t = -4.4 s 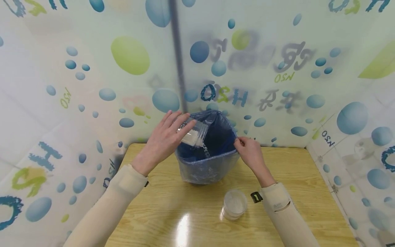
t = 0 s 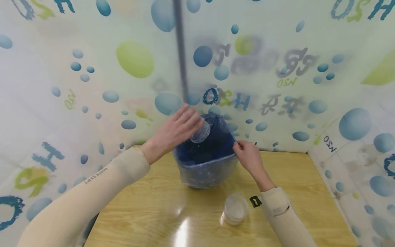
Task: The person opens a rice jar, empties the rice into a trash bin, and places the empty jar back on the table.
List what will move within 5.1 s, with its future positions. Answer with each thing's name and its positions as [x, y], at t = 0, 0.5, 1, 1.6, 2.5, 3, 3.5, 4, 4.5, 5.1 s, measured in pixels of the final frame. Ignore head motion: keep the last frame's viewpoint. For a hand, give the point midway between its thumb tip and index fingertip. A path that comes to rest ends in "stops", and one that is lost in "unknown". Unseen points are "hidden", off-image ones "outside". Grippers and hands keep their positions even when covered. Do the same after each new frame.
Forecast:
clear plastic jar: hidden [199, 137] [204, 137] [201, 136] [177, 136] [153, 158] [156, 171] [170, 192] [178, 194] [167, 195]
right hand: [233, 148] [235, 149] [239, 149] [238, 148] [239, 143] [253, 151] [261, 170] [261, 190] [261, 196] [266, 197]

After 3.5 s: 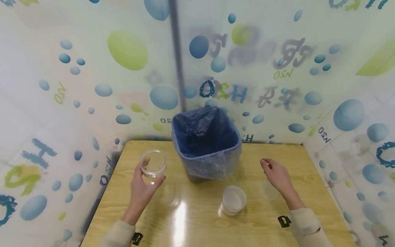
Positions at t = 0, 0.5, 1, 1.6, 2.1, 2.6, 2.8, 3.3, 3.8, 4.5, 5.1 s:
clear plastic jar: [153, 167] [168, 187] [176, 188] [165, 189] stops
left hand: [153, 169] [165, 188] [172, 189] [163, 189] [158, 188] [151, 186] [166, 188] [209, 198] [223, 201] [230, 202] [223, 204]
right hand: [258, 162] [257, 182] [257, 188] [263, 189] [262, 188] [262, 179] [260, 174] [259, 169] [259, 170] stops

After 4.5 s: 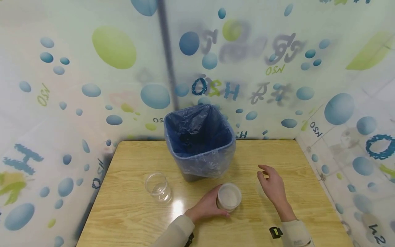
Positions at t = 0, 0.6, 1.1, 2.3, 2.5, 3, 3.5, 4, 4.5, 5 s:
clear plastic jar of rice: [228, 198] [222, 199] [213, 193] [215, 195] stops
clear screw-on jar lid: [230, 196] [226, 198] [219, 192] stops
left hand: [225, 200] [219, 202] [207, 194] [209, 196] [209, 196] [208, 198] [210, 197] [212, 197] stops
right hand: [255, 169] [256, 168] [243, 172] [214, 189] [213, 190] [213, 194] [217, 183] [215, 185] [214, 187] [213, 190]

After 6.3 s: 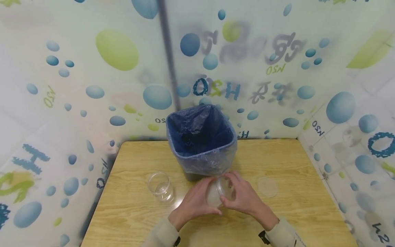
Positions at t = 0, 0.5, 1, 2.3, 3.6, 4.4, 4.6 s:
clear plastic jar of rice: [216, 193] [216, 194] [218, 193] [217, 187] [216, 182] stops
clear screw-on jar lid: [225, 189] [228, 189] [230, 190] [230, 182] [229, 176] stops
left hand: [215, 195] [214, 195] [215, 194] [214, 189] [211, 184] stops
right hand: [219, 187] [220, 186] [222, 186] [222, 180] [222, 173] [222, 174] [224, 169]

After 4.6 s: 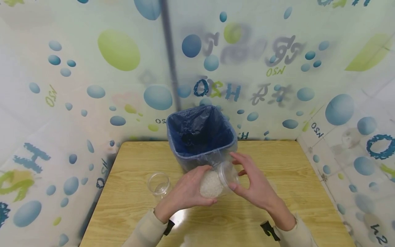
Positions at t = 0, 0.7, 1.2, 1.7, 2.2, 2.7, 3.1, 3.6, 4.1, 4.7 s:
right hand: [225, 169] [221, 172] [221, 176] [221, 168] [219, 173] [220, 173] [217, 170] [219, 174] [217, 170] [217, 176]

